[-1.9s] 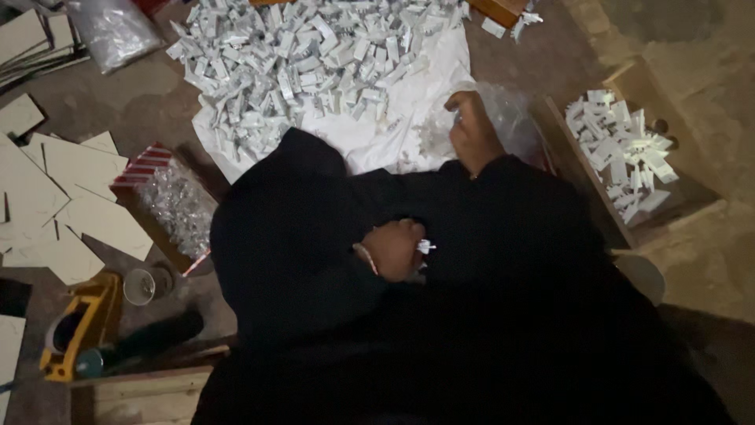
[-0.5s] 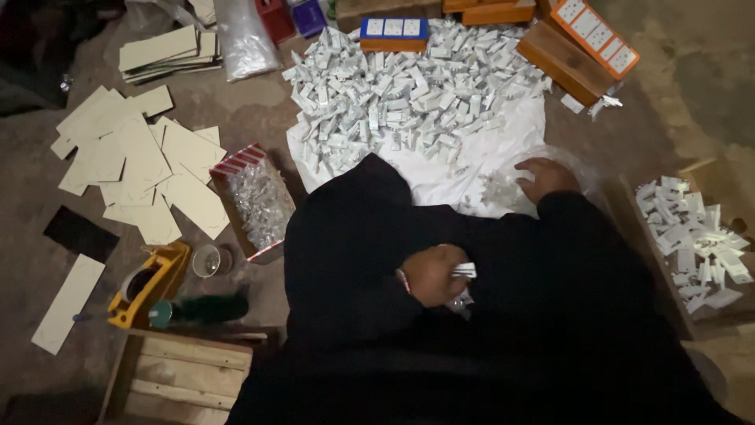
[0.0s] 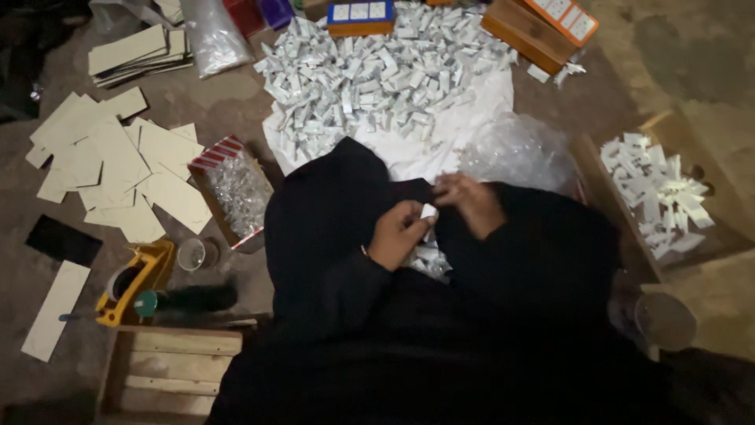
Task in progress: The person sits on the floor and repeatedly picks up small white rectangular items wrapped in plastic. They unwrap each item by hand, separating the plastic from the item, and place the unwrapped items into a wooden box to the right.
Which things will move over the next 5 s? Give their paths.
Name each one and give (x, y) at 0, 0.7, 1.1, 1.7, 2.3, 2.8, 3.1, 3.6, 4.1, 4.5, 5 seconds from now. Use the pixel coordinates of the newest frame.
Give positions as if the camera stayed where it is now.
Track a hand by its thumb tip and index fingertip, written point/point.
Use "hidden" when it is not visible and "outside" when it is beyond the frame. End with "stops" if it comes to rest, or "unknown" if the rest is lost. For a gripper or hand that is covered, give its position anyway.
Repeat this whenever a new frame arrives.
small white rectangular piece: (428, 213) (456, 231) (439, 230) (456, 242) (457, 245) (456, 247) (456, 243) (456, 247) (457, 254) (448, 245) (443, 241)
left hand: (431, 220)/(429, 217) (435, 241)/(442, 235) (440, 246)/(440, 221) (449, 264)/(426, 243) (460, 265)/(425, 242) (459, 270)/(430, 247) (462, 265)/(429, 245) (461, 269)/(428, 253) (457, 278)/(437, 273) (458, 266)/(434, 259) (445, 255)/(439, 213)
right hand: (452, 187)/(439, 181) (466, 216)/(449, 208) (447, 222)/(434, 209) (458, 218)/(446, 225) (458, 218)/(448, 229) (455, 221)/(446, 234) (457, 218)/(447, 228) (456, 220)/(448, 233) (453, 226)/(445, 236) (451, 217)/(445, 233) (455, 220)/(442, 228)

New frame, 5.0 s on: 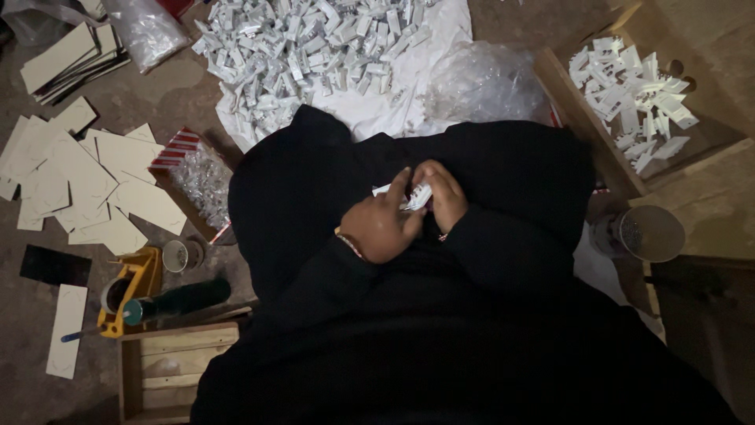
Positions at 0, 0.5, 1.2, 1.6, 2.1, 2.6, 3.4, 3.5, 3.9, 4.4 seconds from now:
small white rectangular piece: (418, 197) (419, 198) (416, 196) (409, 194) (422, 176) (409, 185) (406, 186) (405, 189) (400, 198) (401, 209)
left hand: (418, 212)/(404, 168) (412, 211)/(412, 164) (404, 184)/(413, 174) (399, 195)/(395, 191) (410, 217)/(407, 212) (401, 203)/(393, 191) (382, 195)/(382, 193) stops
right hand: (429, 171)/(417, 183) (420, 176)/(405, 180) (407, 214)/(398, 203) (403, 208)/(400, 196) (433, 165)/(410, 174) (415, 181)/(402, 178) (408, 190)/(404, 178) (409, 193)/(405, 183) (403, 196)/(403, 190) (404, 206)/(399, 199)

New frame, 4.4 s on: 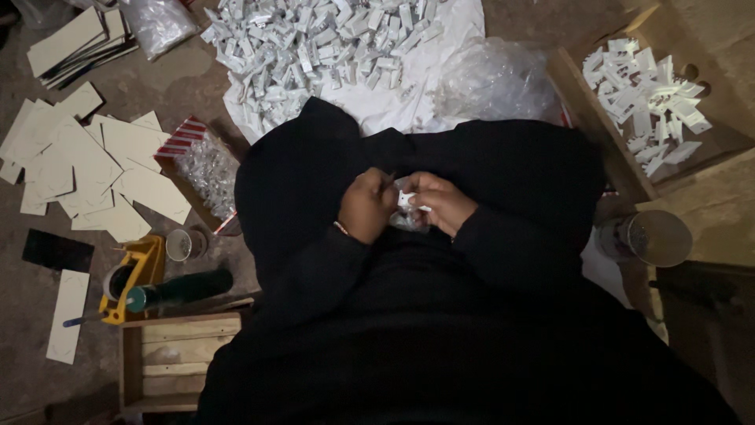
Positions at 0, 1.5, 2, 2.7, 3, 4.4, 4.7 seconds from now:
small white rectangular piece: (409, 202) (427, 177) (463, 143) hidden hidden hidden hidden
small clear plastic wrapper: (396, 191) (411, 158) (381, 161) (422, 179) (434, 173) hidden hidden
left hand: (392, 185)/(387, 183) (415, 169)/(410, 169) (361, 164)/(359, 164) (420, 177)/(418, 172) (390, 184)/(387, 178) (430, 222)/(413, 204) (447, 230)/(412, 201)
right hand: (412, 200)/(407, 192) (431, 173)/(430, 159) (471, 141)/(461, 131) (424, 202)/(425, 157) (458, 175)/(446, 167) (444, 177)/(431, 180) (444, 177)/(433, 187)

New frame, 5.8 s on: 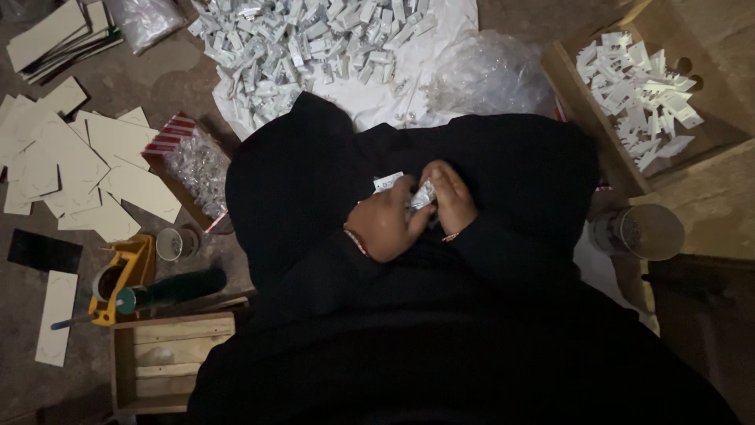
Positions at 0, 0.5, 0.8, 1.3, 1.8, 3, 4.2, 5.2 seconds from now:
small white rectangular piece: (422, 195) (406, 190) (409, 193) (415, 198) (428, 175) (406, 203) hidden hidden
left hand: (430, 211)/(412, 184) (406, 193)/(400, 161) (416, 199)/(414, 182) (407, 204)/(413, 195) (394, 207)/(394, 200) (394, 204)/(388, 196) (393, 191)/(390, 183) (574, 128)/(569, 105)
right hand: (436, 167)/(423, 181) (414, 199)/(400, 179) (404, 217)/(411, 218) (409, 220)/(391, 205) (436, 169)/(414, 180) (406, 222)/(386, 186) (412, 212)/(403, 195) (408, 199)/(409, 198)

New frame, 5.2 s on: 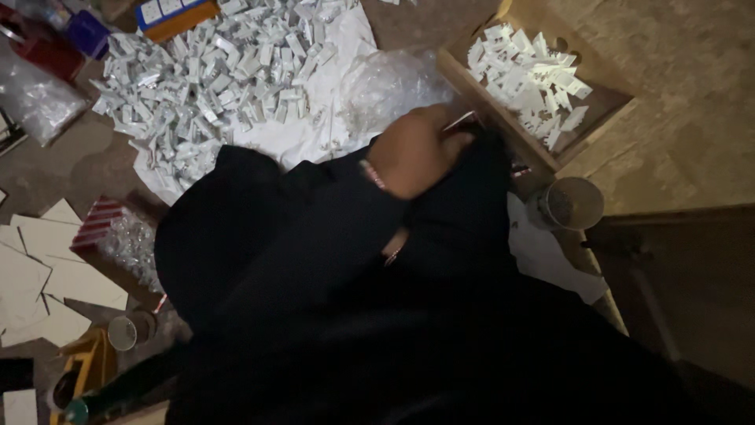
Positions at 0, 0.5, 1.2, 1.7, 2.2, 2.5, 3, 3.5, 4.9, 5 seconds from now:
thin metal tool with yellow handle: (458, 122) (294, 151) (307, 159) (308, 161) (311, 163) (312, 165) (316, 163) (318, 166) hidden hidden
left hand: (465, 140)/(458, 119) (307, 151)/(304, 158) (315, 166)/(314, 163) (315, 167)/(315, 163) (318, 171)/(316, 167) (319, 172)/(318, 167) (321, 174)/(320, 168) (324, 175)/(323, 170) (369, 221)/(366, 220) (357, 214)/(357, 219)
right hand: (342, 228)/(344, 226) (382, 209)/(394, 228) (392, 105)/(385, 103) (426, 94)/(425, 94) (374, 119)/(377, 113) (378, 156)/(380, 155) (422, 85)/(424, 86) (421, 103)/(425, 102) (373, 180)/(371, 168) (374, 189)/(372, 175)

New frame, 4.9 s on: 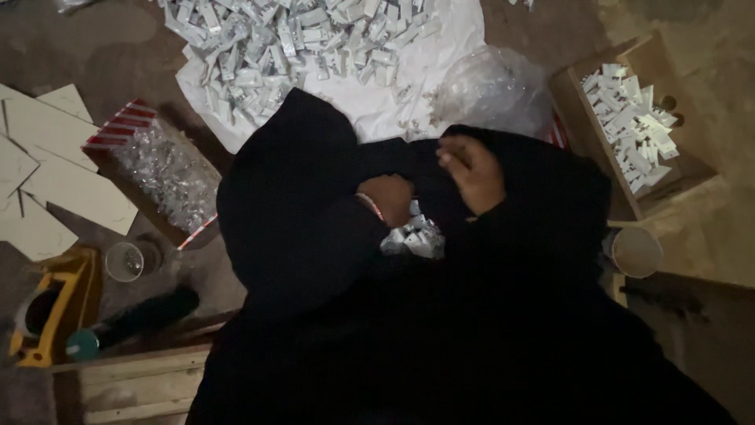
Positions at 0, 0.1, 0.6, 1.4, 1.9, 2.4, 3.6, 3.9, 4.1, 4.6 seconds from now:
small white rectangular piece: hidden hidden (423, 208) (441, 212) (437, 210) (435, 217) (429, 208) (430, 203) (427, 206) (421, 204)
left hand: (404, 194)/(400, 192) (396, 184)/(392, 189) (430, 221)/(424, 202) (443, 240)/(410, 217) (446, 233)/(427, 230) (450, 233)/(425, 229) (427, 211)/(424, 187) (431, 214)/(432, 195) (429, 214)/(428, 199) (413, 207)/(410, 205)
right hand: (444, 157)/(444, 145) (442, 166)/(442, 151) (440, 199)/(421, 184) (447, 184)/(431, 193) (438, 181)/(429, 196) (435, 188)/(432, 198) (410, 220)/(405, 214) (415, 218)/(408, 199) (417, 221)/(408, 199) (411, 217)/(409, 200)

